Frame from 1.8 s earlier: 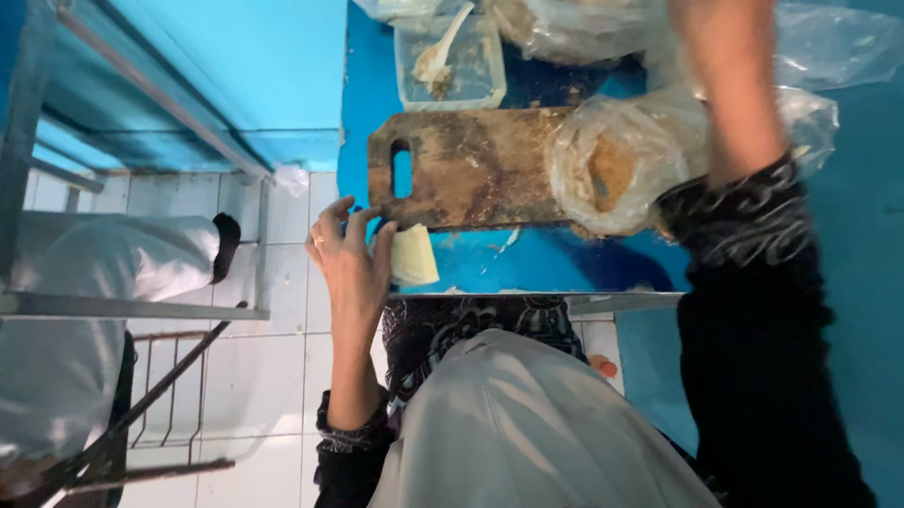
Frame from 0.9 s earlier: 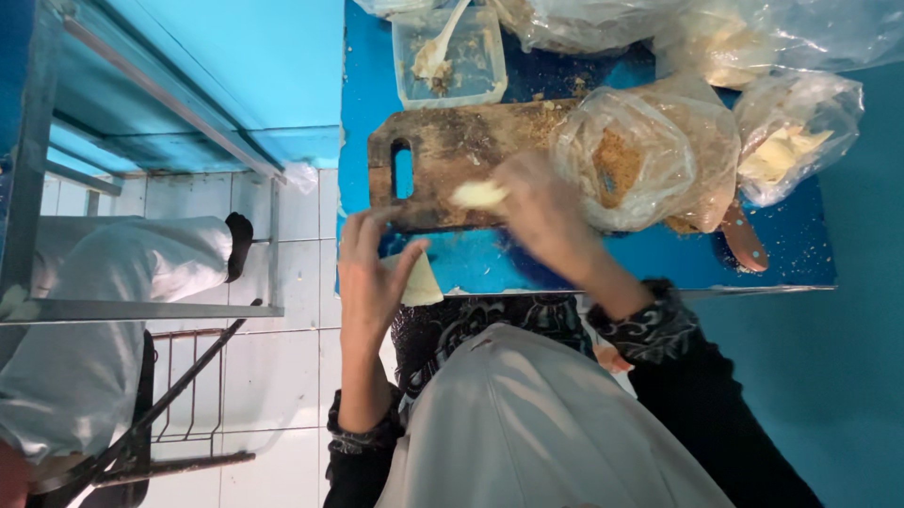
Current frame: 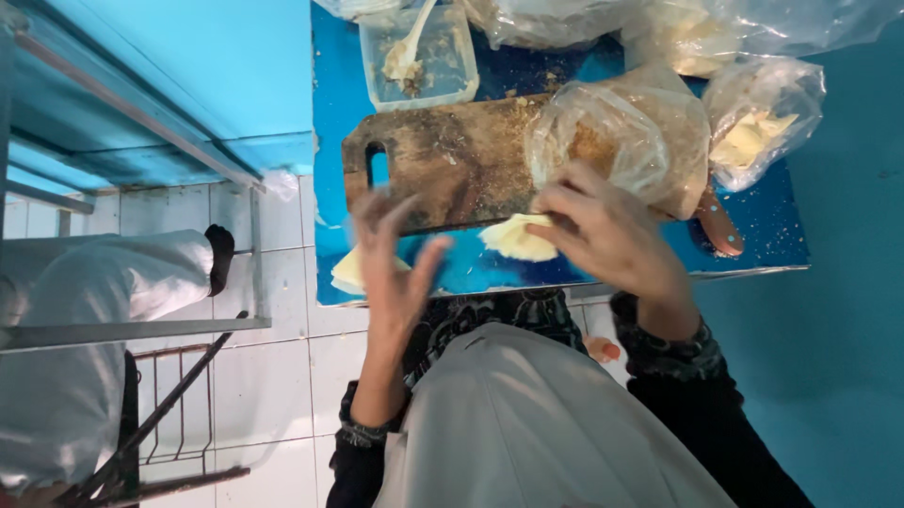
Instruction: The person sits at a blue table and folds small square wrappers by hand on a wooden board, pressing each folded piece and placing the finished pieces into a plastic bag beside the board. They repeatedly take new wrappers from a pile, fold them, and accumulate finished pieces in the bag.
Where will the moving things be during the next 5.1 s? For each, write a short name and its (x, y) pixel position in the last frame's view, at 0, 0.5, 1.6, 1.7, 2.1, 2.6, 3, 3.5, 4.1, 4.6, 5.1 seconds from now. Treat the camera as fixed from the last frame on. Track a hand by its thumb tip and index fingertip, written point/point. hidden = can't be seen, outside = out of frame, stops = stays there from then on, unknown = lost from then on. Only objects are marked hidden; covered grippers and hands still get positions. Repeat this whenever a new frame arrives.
thin pale triangular wrapper: hidden hidden hidden hidden hidden (479, 177) (432, 168) (442, 167) stops
pale yellow fan-shaped wrapper: (518, 237) (440, 214) (472, 230) (475, 234) (456, 242) (407, 257) (397, 251) (424, 244) (443, 237) (452, 235) (491, 213)
left hand: (444, 244)/(412, 208) (435, 225)/(442, 219) (445, 245)/(440, 210) (448, 248)/(439, 211) (445, 249)/(432, 216) (386, 252)/(377, 229) (374, 260)/(364, 231) (398, 253)/(390, 221) (434, 248)/(436, 237) (429, 241)/(431, 236) (405, 239)/(397, 228)
right hand: (536, 232)/(546, 215) (455, 219)/(459, 191) (505, 213)/(493, 204) (503, 220)/(494, 211) (476, 241)/(480, 220) (488, 166)/(483, 166) (428, 181)/(424, 172) (446, 246)/(441, 231) (456, 252)/(461, 243) (469, 225)/(471, 225) (514, 201)/(512, 198)

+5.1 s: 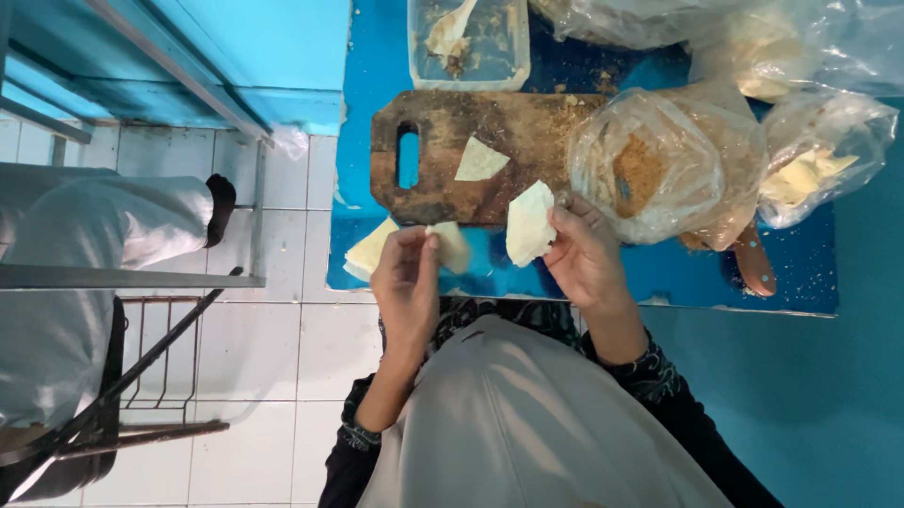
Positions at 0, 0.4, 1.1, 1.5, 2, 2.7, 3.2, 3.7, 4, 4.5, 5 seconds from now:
thin pale yellow wrapper: (449, 246) (442, 241) (427, 232) (427, 232) (427, 232) (427, 232) (427, 232) (427, 232) (427, 232) hidden hidden
small torn pale wrapper: hidden hidden hidden hidden (520, 233) (472, 246) (489, 251) (505, 257) (515, 260) stops
pale yellow fan-shaped wrapper: (530, 223) (530, 231) (487, 239) (507, 244) (493, 250) (412, 237) (476, 253) (516, 282) (503, 236) (478, 180) (481, 170)
left hand: (435, 239)/(428, 225) (465, 242)/(451, 217) (488, 260)/(488, 253) (492, 257)/(496, 249) (470, 253)/(468, 249) (378, 245)/(368, 249) (454, 244)/(430, 226) (511, 264)/(500, 238) (487, 242)/(493, 211) (460, 207)/(460, 198) (473, 216)/(472, 188)
right hand: (556, 213)/(555, 210) (563, 222)/(559, 219) (500, 261)/(511, 242) (528, 239)/(522, 232) (545, 229)/(540, 224) (478, 260)/(487, 250) (516, 228)/(498, 202) (533, 256)/(529, 254) (526, 222)/(524, 203) (477, 180)/(478, 140) (629, 170)/(605, 154)

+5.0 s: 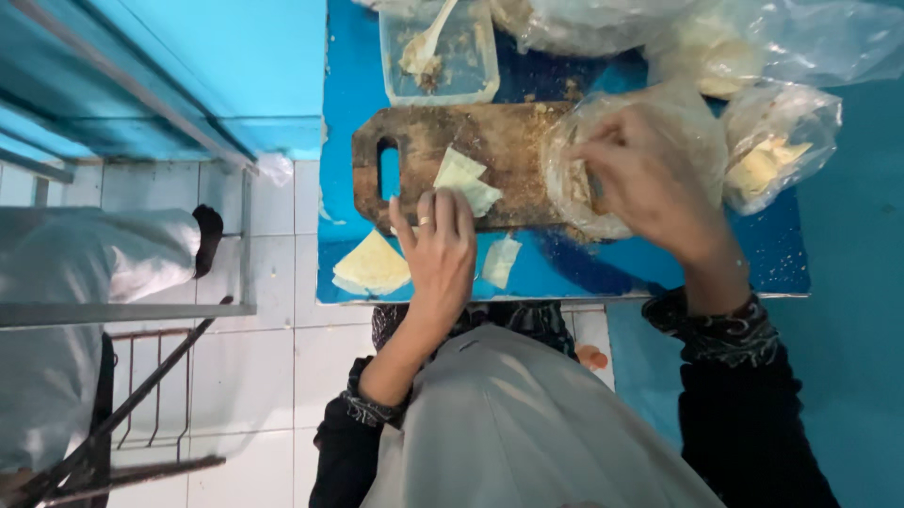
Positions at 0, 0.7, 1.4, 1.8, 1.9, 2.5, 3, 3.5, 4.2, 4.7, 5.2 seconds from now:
left hand: (454, 219)/(451, 193) (443, 229)/(437, 206) (441, 232)/(437, 209) (441, 231)/(437, 208) (441, 232)/(437, 209) (440, 230)/(434, 202) (443, 226)/(444, 202) (423, 226)/(413, 214) (423, 220)/(419, 217) (435, 219)/(430, 215) (442, 213)/(437, 201)
right hand: (594, 164)/(570, 150) (442, 113)/(434, 99) (459, 112)/(456, 95) (455, 113)/(451, 99) (455, 113)/(452, 100) (479, 180)/(436, 166) (585, 165)/(574, 147) (615, 213)/(595, 178) (470, 208)/(477, 192) (479, 208)/(492, 192) (475, 204)/(476, 180)

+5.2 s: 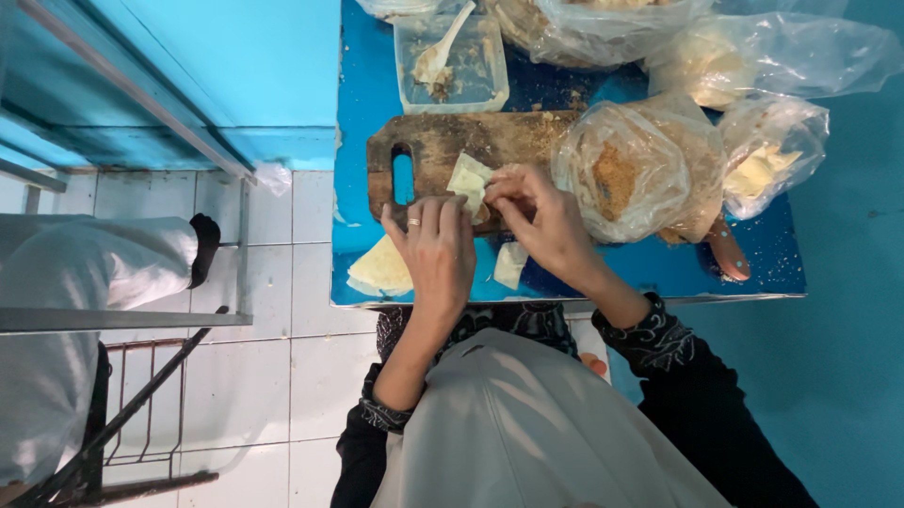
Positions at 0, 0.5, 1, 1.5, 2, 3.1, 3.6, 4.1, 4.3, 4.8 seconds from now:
pale yellow fan-shaped wrapper: (469, 182) (471, 182) (470, 177) (472, 179) (474, 172) (466, 163) (497, 106) hidden hidden hidden
left hand: (464, 212)/(459, 201) (454, 224)/(458, 213) (468, 205)/(456, 201) (467, 213)/(459, 207) (467, 191)/(455, 176) (448, 204)/(427, 176) (451, 189)/(439, 184) (465, 179)/(461, 161) (469, 182)/(451, 143) (463, 185)/(453, 180)
right hand: (496, 203)/(497, 180) (491, 231)/(484, 204) (480, 205)/(490, 189) (488, 206)/(495, 194) (485, 203)/(494, 190) (462, 138)/(483, 124) (511, 118)/(521, 108) (710, 22)/(723, 15) (630, 178)/(625, 160) (622, 203)/(622, 190)

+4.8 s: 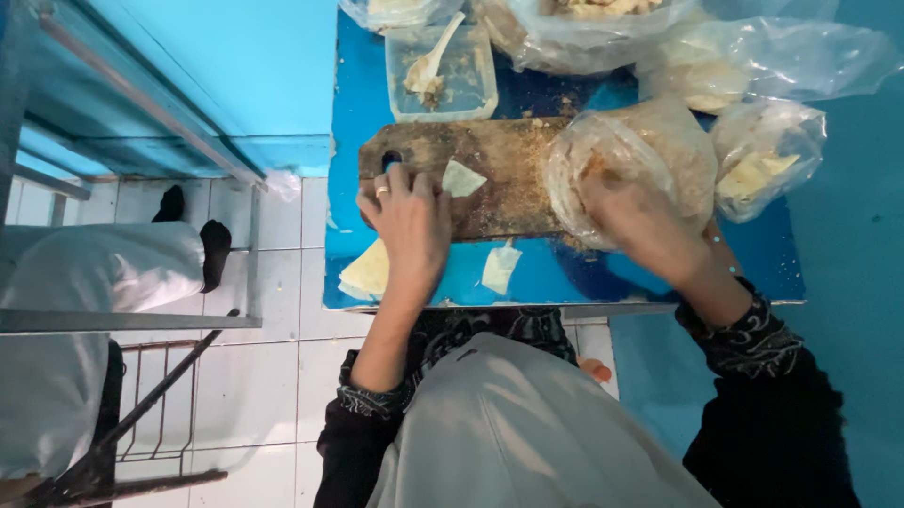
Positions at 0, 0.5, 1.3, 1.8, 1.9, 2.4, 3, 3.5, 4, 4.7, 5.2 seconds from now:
thin pale triangular wrapper: (462, 179) (462, 179) (464, 179) (463, 177) (462, 175) (461, 174) (457, 169) (457, 170) (454, 176) (471, 173) (483, 171)
left hand: (444, 193)/(434, 188) (431, 196)/(421, 189) (441, 184)/(443, 169) (438, 181)/(439, 164) (439, 183)/(439, 166) (439, 183)/(437, 173) (451, 179)/(440, 170) (447, 189)/(442, 180) (446, 186)/(435, 167) (428, 167)/(421, 142) (359, 185)/(343, 178)
right hand: (600, 209)/(598, 197) (450, 187)/(451, 177) (476, 177)/(483, 170) (479, 182)/(481, 170) (478, 174)/(480, 166) (470, 186)/(467, 176) (466, 181)/(472, 171) (471, 189)/(473, 177) (464, 191)/(472, 177) (455, 164)/(460, 147) (458, 146)/(476, 139)

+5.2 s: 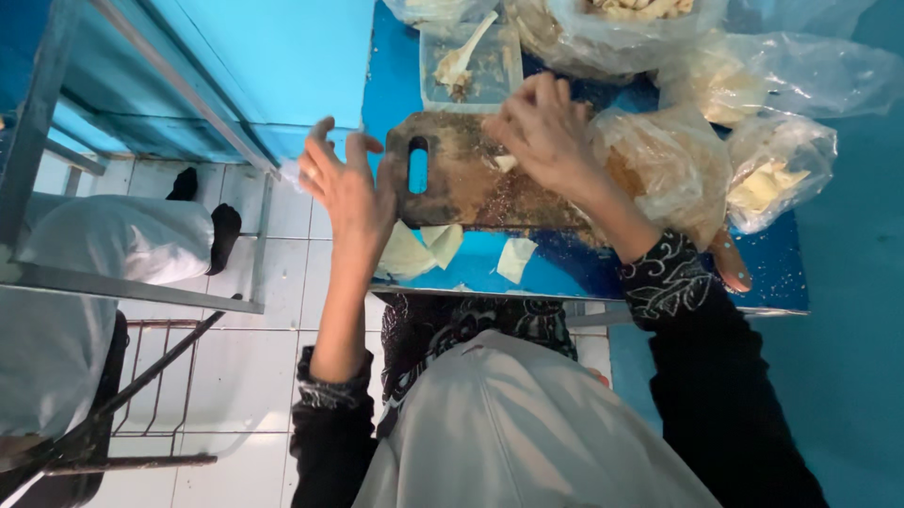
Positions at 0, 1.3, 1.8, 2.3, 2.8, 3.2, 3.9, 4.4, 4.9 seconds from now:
thin pale triangular wrapper: (504, 164) (466, 193) (471, 191) stops
left hand: (393, 158)/(379, 149) (443, 203)/(440, 193) (454, 208)/(447, 202) (456, 201)/(451, 195) (457, 202)/(452, 196) (452, 208)/(448, 196) (465, 202)/(468, 188) (471, 200)/(457, 198) (469, 200)/(464, 202)
right hand: (491, 128)/(507, 125) (474, 178)/(471, 163) (491, 192)/(487, 179) (481, 174)/(478, 162) (472, 180)/(477, 174) (479, 174)/(474, 160) (492, 191)/(499, 178) (493, 187)/(500, 178) (492, 186)/(489, 179)

